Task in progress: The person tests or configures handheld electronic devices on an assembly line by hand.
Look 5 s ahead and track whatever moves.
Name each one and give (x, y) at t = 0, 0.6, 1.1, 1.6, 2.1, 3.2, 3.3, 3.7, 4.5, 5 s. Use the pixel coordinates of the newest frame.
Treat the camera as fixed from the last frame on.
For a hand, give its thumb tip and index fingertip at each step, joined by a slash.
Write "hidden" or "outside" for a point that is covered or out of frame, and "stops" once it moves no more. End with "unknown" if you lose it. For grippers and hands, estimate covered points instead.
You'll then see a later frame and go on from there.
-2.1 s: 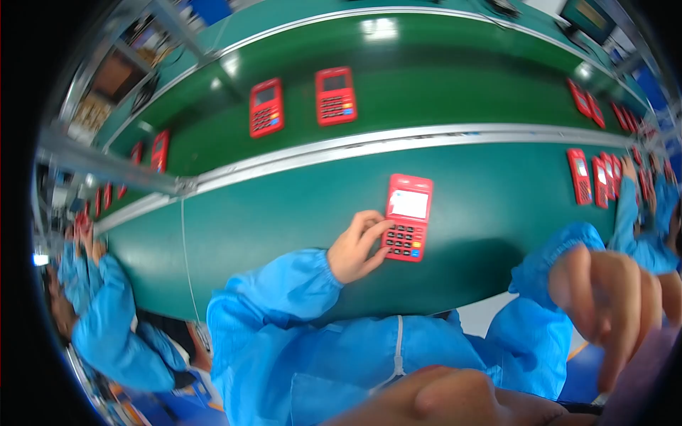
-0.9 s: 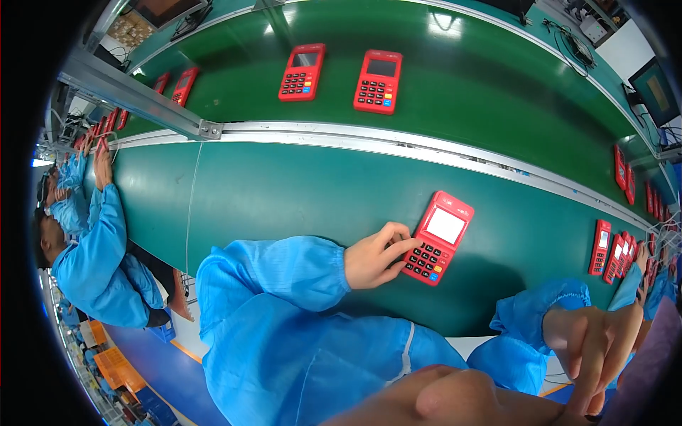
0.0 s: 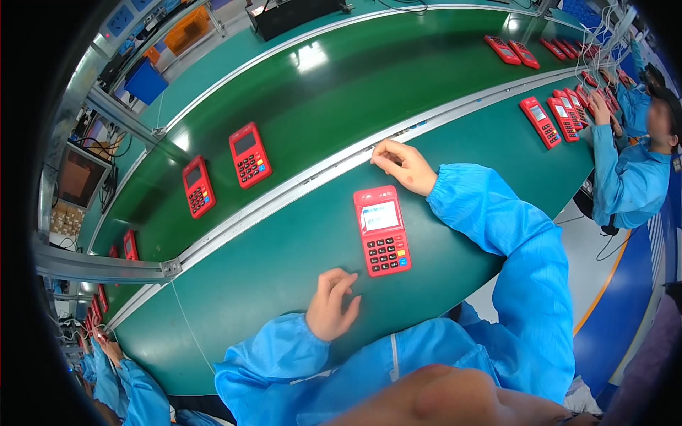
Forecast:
red handheld payment terminal: (382, 230) (382, 230) (382, 230) (382, 230) (382, 230) (382, 230) (382, 230) (384, 227) (360, 231) (360, 231)
red handheld payment terminal: (540, 121) (540, 121) (540, 121) (540, 121) (481, 64) (485, 78) (460, 145) (399, 211) stops
left hand: (355, 298)/(355, 275) (340, 254)/(340, 231) (347, 255)/(348, 229) (346, 255)/(341, 245) (350, 261)/(346, 247) (344, 242)/(336, 217) (349, 242)/(338, 217) (381, 270)/(355, 221) (368, 278)/(361, 253) (369, 280)/(376, 262)
right hand: (373, 160)/(374, 161) (361, 171)/(361, 168) (362, 174)/(362, 171) (361, 172)/(361, 170) (473, 70)/(476, 60) (494, 103)/(491, 70) (487, 160)/(472, 108) (467, 213)/(459, 165) (434, 243)/(427, 208) (438, 246)/(424, 237)

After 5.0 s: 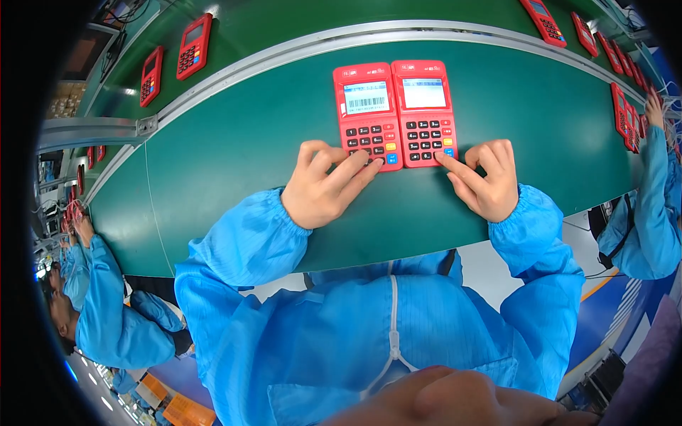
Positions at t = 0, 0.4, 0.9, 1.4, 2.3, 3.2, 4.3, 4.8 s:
red handheld payment terminal: (368, 116) (368, 116) (368, 116) (368, 116) (368, 116) (368, 116) (245, 8) (227, 9)
red handheld payment terminal: (424, 113) (424, 113) (424, 113) (424, 113) (424, 113) (424, 113) outside outside
red handheld payment terminal: (543, 20) (543, 20) (543, 20) (543, 20) (543, 20) (543, 20) (543, 20) (485, 0)
left hand: (358, 181)/(374, 161) (357, 177)/(351, 132) (360, 183)/(367, 146) (363, 178)/(374, 152) (345, 182)/(348, 154) (360, 179)/(377, 159) (243, 17)/outside (301, 37)/(311, 17)
right hand: (454, 174)/(443, 156) (437, 148)/(424, 124) (462, 154)/(448, 134) (458, 165)/(446, 146) (436, 167)/(423, 145) (457, 173)/(444, 153) outside (468, 30)/(491, 3)

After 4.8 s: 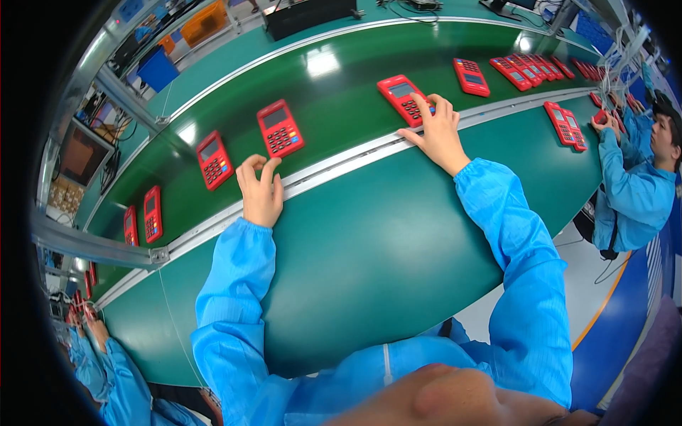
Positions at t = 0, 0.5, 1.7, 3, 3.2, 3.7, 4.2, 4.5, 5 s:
red handheld payment terminal: (406, 100) (391, 103) (323, 237) (332, 251) stops
red handheld payment terminal: (471, 77) (471, 77) (418, 238) (376, 233) stops
left hand: (272, 179)/(276, 160) (355, 156)/(347, 132) (341, 272)/(307, 222) (344, 297)/(351, 281) (346, 299)/(351, 282) (341, 298)/(325, 267) (340, 300)/(330, 267) (350, 301)/(349, 272) (345, 294)/(346, 267)
right hand: (403, 131)/(413, 97) (428, 108)/(438, 82) (449, 215)/(410, 205) (426, 268)/(411, 257) (425, 271)/(408, 260) (410, 251)/(393, 239) (397, 255)/(379, 244) (419, 255)/(403, 247) (420, 253)/(403, 242)

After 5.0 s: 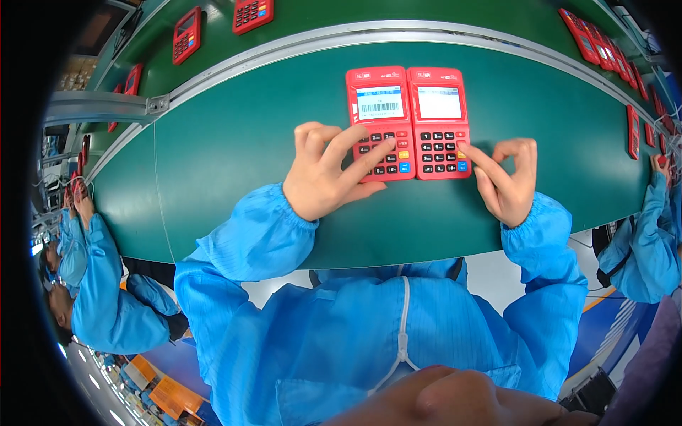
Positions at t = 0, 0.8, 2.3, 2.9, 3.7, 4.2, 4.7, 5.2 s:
red handheld payment terminal: (439, 122) (439, 122) (437, 120) outside stops
red handheld payment terminal: (579, 36) (579, 36) (579, 36) (579, 36) (496, 88) (473, 127) (456, 119) (450, 120)
left hand: (371, 181)/(388, 148) (356, 186)/(361, 154) (369, 151)/(354, 85) (362, 154)/(356, 105) (375, 178)/(356, 99) (373, 185)/(365, 105) (380, 182)/(384, 127) (395, 182)/(411, 142)
right hand: (474, 168)/(464, 147) (447, 174)/(434, 155) (431, 142)/(446, 82) outside (510, 111)/(495, 46) (466, 197)/(497, 115) (469, 177)/(495, 110) (475, 169)/(489, 126)

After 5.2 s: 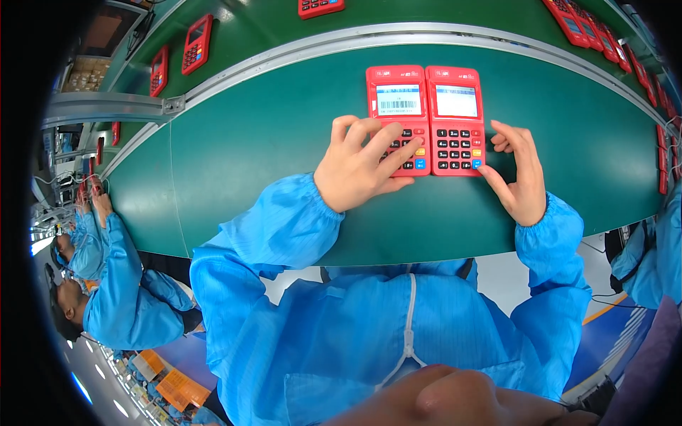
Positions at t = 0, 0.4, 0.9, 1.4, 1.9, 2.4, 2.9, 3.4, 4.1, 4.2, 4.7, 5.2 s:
red handheld payment terminal: (399, 120) (399, 120) (399, 120) (399, 120) (399, 120) (399, 120) (399, 120) (399, 120) (399, 120) (399, 120) (386, 110) outside
red handheld payment terminal: (455, 120) (455, 120) (455, 120) (455, 120) (455, 120) (455, 120) (455, 120) (455, 120) (455, 120) (455, 120) (443, 115) outside
left hand: (401, 180)/(415, 141) (391, 190)/(397, 161) (383, 182)/(400, 163) (384, 181)/(381, 136) (388, 181)/(392, 144) (390, 179)/(401, 153) (388, 174)/(400, 133) (372, 176)/(375, 151) (384, 178)/(398, 161) (383, 178)/(398, 161) (396, 140)/(379, 76) outside
right hand: (480, 168)/(492, 125) (487, 178)/(490, 146) (479, 183)/(472, 165) (464, 159)/(453, 136) (474, 157)/(461, 138) (479, 172)/(470, 152) (474, 152)/(465, 132) (458, 172)/(447, 151) (477, 181)/(467, 163) (476, 180)/(465, 162) (442, 145)/(452, 90) outside

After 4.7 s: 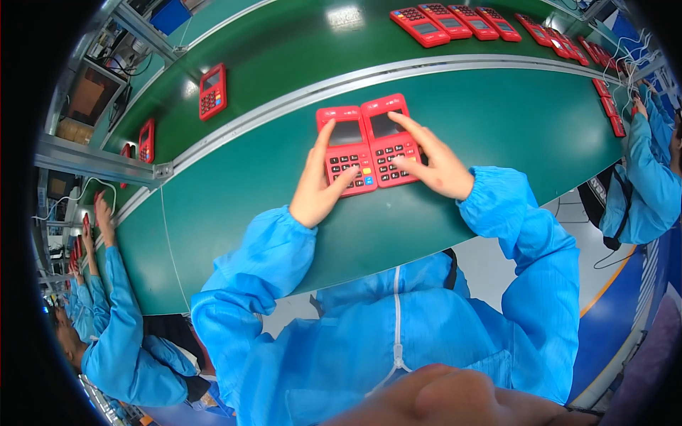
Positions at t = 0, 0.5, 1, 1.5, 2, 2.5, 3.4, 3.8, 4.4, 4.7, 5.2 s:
red handheld payment terminal: (345, 149) (267, 63) (296, 61) stops
red handheld payment terminal: (391, 141) (318, 46) hidden hidden hidden hidden hidden hidden hidden hidden hidden
red handheld payment terminal: (419, 27) (419, 27) (419, 27) (412, 31) (394, 16) (368, 124) (378, 157) stops
red handheld payment terminal: (445, 21) (445, 21) (445, 21) (454, 27) (436, 19) (451, 130) (420, 145) stops
left hand: (358, 171)/(334, 121) (269, 64)/(249, 48) (407, 58)/(397, 22) (414, 47)/(399, 14) (395, 38)/(373, 9) (336, 137)/(384, 109) (377, 210)/(363, 149) (378, 212)/(382, 180) (379, 214)/(385, 189) (372, 211)/(366, 172) (378, 212)/(381, 182)
right hand: (396, 165)/(393, 118) (320, 54)/(325, 20) (426, 50)/(439, 22) (420, 44)/(437, 25) (422, 39)/(442, 19) (471, 128)/(441, 105) (432, 195)/(425, 136) (451, 182)/(450, 149) (451, 190)/(441, 174) (430, 170)/(419, 154) (451, 174)/(439, 159)

